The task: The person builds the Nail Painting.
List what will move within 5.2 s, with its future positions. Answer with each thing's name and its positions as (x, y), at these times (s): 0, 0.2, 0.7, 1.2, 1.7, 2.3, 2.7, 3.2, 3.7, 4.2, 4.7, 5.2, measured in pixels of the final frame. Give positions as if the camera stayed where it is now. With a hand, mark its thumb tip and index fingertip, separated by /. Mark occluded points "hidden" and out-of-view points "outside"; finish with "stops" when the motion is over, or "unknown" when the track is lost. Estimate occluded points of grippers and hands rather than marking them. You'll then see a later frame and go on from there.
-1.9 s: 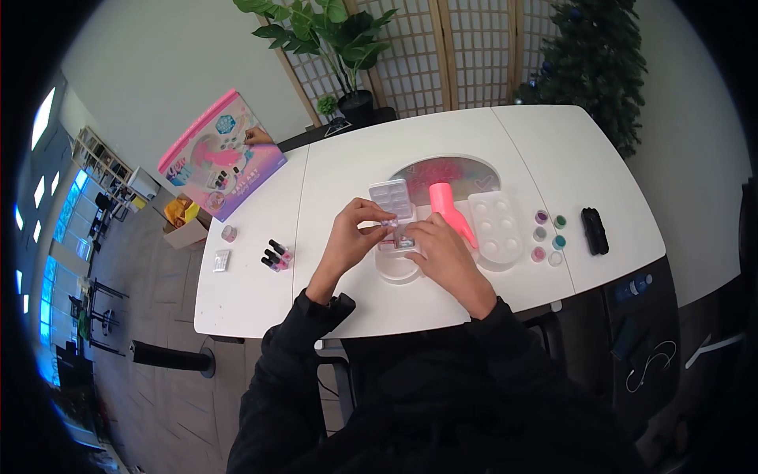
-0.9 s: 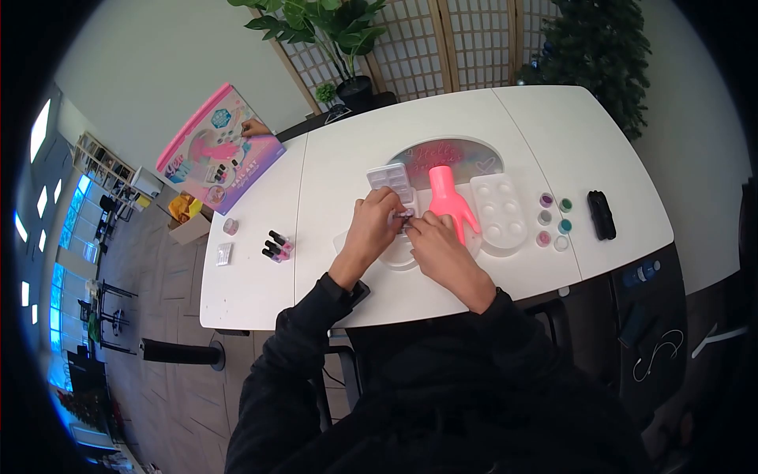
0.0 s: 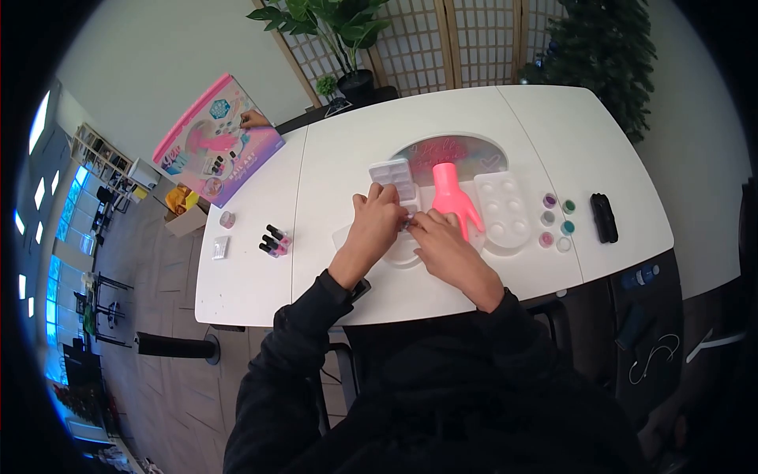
clear plastic case lid: (341, 237) (341, 237) (341, 237) (341, 237) (341, 237) (341, 237) (341, 237) (341, 237) (341, 237) (360, 233) (356, 216) (348, 205)
left hand: (397, 217)/(404, 217) (397, 219)/(403, 218) (384, 215)/(387, 207) (385, 219)/(388, 215) (381, 218)/(384, 213) (384, 240)/(392, 227) (386, 245)/(390, 221) (379, 248)/(386, 222) (355, 253)/(352, 227) (350, 246)/(359, 211) (349, 226)/(365, 187) (357, 225)/(355, 177)
right hand: (422, 243)/(413, 232) (418, 249)/(410, 229) (417, 250)/(409, 226) (416, 249)/(410, 226) (417, 241)/(408, 221) (422, 229)/(414, 215) (422, 232)/(407, 211) (427, 240)/(409, 211) (441, 241)/(420, 205) (466, 236)/(454, 201) stops

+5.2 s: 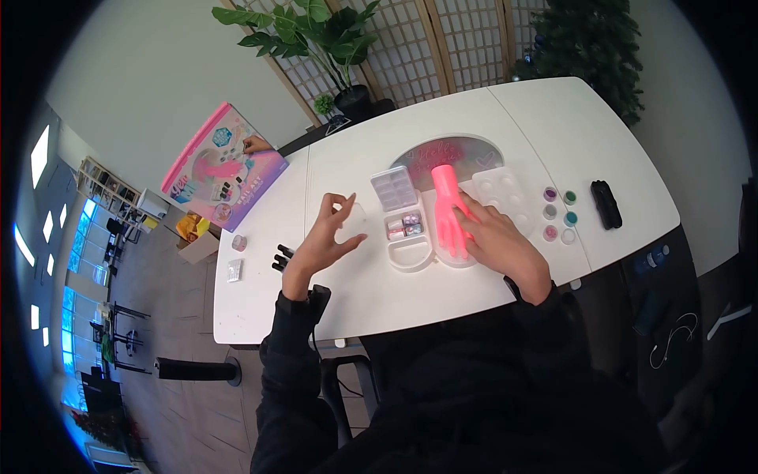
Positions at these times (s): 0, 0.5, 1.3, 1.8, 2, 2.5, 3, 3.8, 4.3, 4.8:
clear plastic case lid: (351, 219) (406, 220) (408, 222) (399, 225) stops
purple nail polish bottle: (278, 267) (278, 267) (278, 267) (278, 267) (277, 267) (275, 268) (263, 264) (384, 245) stops
left hand: (363, 238)/(357, 191) (409, 241)/(414, 198) (409, 237)/(411, 205) (387, 242)/(383, 207) (303, 251)/(279, 218) (285, 272)/(274, 259) (260, 259)/(258, 255) (383, 249)/(388, 234) (276, 242)/(271, 230) (267, 251)/(263, 248)

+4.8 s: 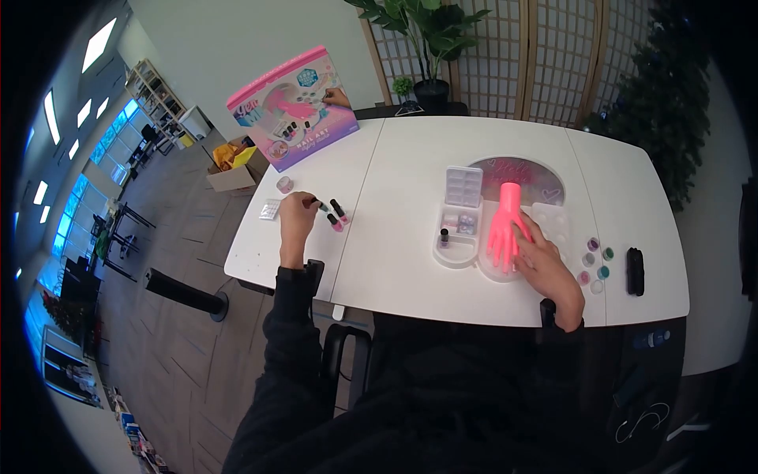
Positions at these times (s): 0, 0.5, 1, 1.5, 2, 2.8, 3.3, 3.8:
teal nail polish bottle: (321, 206) (426, 210) (452, 236) stops
pink nail polish bottle: (335, 223) (335, 223) (335, 223) (335, 223) (334, 224) (361, 246) (460, 215) (467, 237)
magenta nail polish bottle: (340, 213) (340, 213) (340, 213) (340, 213) (340, 213) (371, 242) (471, 223) hidden
left hand: (318, 201)/(314, 197) (418, 203)/(417, 195) (452, 238)/(455, 226) (341, 201)/(341, 194) (330, 216)/(327, 211) (375, 251)/(378, 232) (469, 211)/(474, 207) (462, 239)/(474, 232)

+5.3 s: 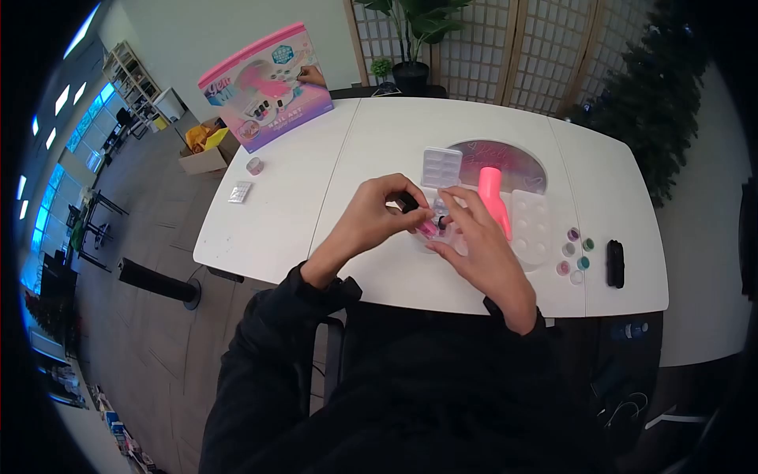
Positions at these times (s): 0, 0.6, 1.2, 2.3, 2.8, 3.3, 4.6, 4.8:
magenta nail polish bottle: (424, 225) (460, 244) (469, 237) (445, 229) (433, 232) (442, 231) hidden hidden
pale pink nail polish bottle: (410, 205) (427, 222) (401, 232) (419, 228) (422, 219) stops
left hand: (429, 212)/(422, 205) (431, 235)/(435, 219) (396, 236)/(404, 225) (419, 230)/(423, 221) (410, 216)/(410, 210) (453, 208)/(453, 197) (485, 247)/(504, 222) (482, 244)/(502, 220)
right hand: (432, 239)/(438, 195) (448, 259)/(448, 232) (457, 248)/(460, 226) (440, 232)/(440, 220) (433, 237)/(433, 227) (466, 223)/(467, 220) (520, 246)/(523, 229) (549, 232)/(545, 223)

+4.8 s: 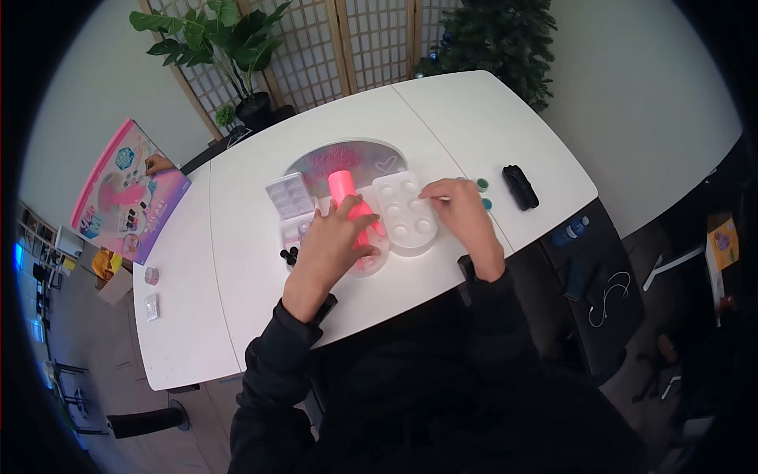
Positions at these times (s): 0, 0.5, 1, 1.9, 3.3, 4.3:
purple glitter jar: (458, 183) (455, 182) (391, 190) stops
green glitter jar: (481, 185) (481, 185) (481, 185) (479, 186) (410, 187) (410, 187)
silver glitter jar: (461, 202) (461, 202) (461, 202) (461, 202) hidden (414, 203)
left hand: (367, 248)/(373, 215) (362, 250)/(369, 217) (363, 252)/(370, 218) (362, 252)/(367, 219) (364, 254)/(370, 218) (358, 225)/(362, 205)
right hand: (428, 200)/(419, 194) (459, 186)/(454, 178) (391, 193)/(384, 180) (468, 188)/(460, 175) (414, 189)/(410, 179) (416, 204)/(413, 194)

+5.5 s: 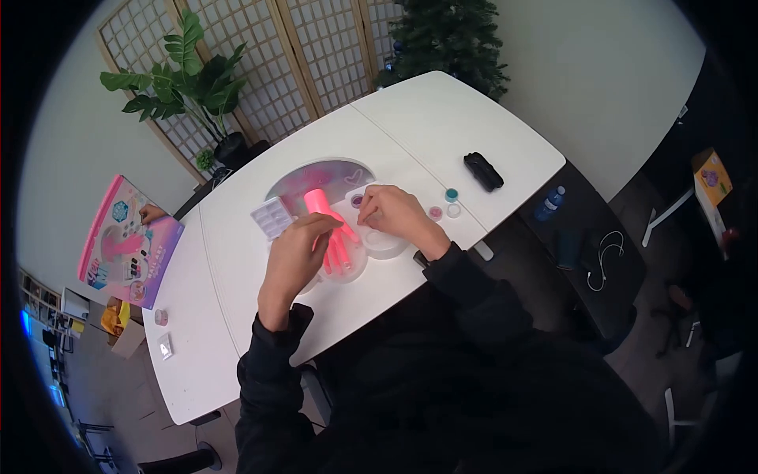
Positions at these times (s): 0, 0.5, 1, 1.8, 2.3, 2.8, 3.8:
teal glitter jar: (451, 194) (446, 190) (384, 208) stops
pink glitter jar: (435, 213) (435, 213) (423, 213) (400, 212) (369, 236) stops
white glitter jar: (452, 210) (452, 210) (452, 210) (452, 210) (452, 210) (449, 211) (393, 227)
right hand: (375, 217)/(365, 214) (447, 190)/(445, 181) (386, 212)/(378, 199) (398, 215)/(397, 202) (372, 240)/(366, 228) (449, 209)/(449, 201) (397, 230)/(393, 214)

